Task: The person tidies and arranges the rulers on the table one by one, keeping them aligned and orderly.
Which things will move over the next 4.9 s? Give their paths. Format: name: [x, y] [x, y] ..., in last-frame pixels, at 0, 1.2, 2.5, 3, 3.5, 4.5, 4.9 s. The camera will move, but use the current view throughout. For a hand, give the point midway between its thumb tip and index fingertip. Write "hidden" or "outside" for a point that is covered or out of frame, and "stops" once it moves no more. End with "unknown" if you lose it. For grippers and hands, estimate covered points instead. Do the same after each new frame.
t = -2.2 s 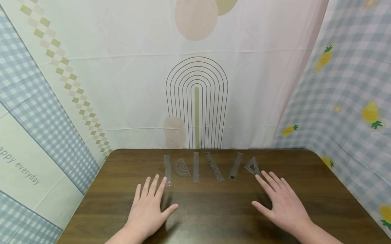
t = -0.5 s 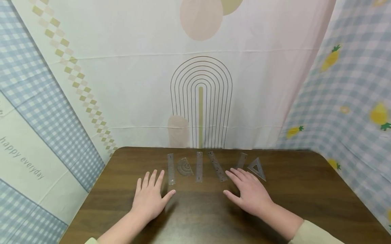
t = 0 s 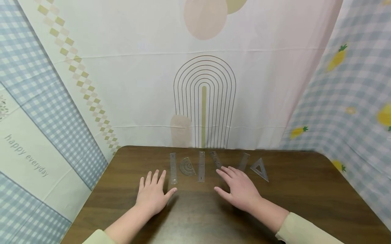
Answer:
right hand: [217, 179] [196, 170] [180, 157] [177, 156] [174, 154] [176, 152] [177, 149]

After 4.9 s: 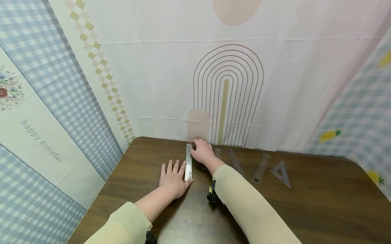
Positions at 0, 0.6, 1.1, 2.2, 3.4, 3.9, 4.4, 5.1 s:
clear plastic straight ruler: [189, 162] [189, 161] [190, 161] [195, 162] [203, 176] [203, 182] [201, 193] [201, 196]
right hand: [192, 145] [193, 143] [194, 141] [201, 143] [208, 155] [207, 161] [204, 170] [203, 174]

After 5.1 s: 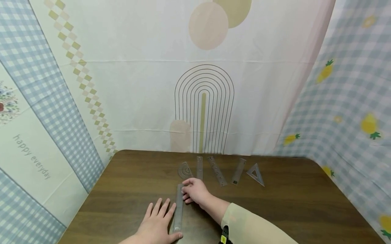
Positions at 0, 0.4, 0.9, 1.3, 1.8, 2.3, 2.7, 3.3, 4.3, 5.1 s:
right hand: [183, 186] [182, 189] [182, 191] [182, 191] [183, 191] [183, 191] [184, 190] [192, 185] [202, 181] [206, 175]

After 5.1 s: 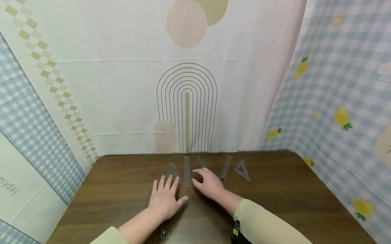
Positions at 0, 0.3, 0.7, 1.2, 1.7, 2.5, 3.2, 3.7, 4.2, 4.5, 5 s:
right hand: [193, 175] [194, 174] [196, 169] [195, 163] [192, 161] [189, 159] [188, 159] [188, 159] [189, 159] [190, 158] [191, 155]

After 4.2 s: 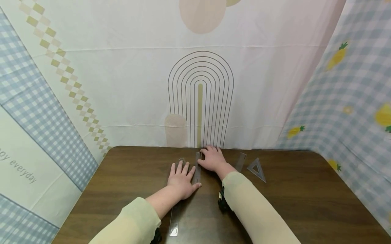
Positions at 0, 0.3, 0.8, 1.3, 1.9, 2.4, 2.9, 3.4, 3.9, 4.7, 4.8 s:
clear plastic straight ruler: [198, 167] [198, 167] [198, 167] [198, 166] [197, 166] [198, 166] [199, 170] [196, 178] [193, 190] [190, 207] [191, 207]
right hand: [200, 155] [202, 154] [202, 151] [201, 150] [201, 150] [203, 150] [203, 153] [200, 160] [197, 170] [194, 186] [194, 187]

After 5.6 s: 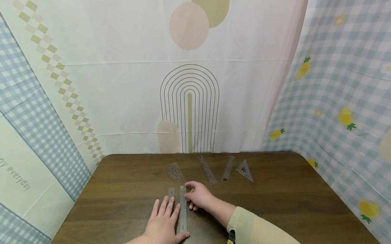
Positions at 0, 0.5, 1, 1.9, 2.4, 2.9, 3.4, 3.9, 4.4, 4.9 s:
right hand: [186, 190] [185, 192] [185, 192] [185, 192] [185, 192] [188, 191] [196, 185] [200, 182] [206, 175] [211, 168]

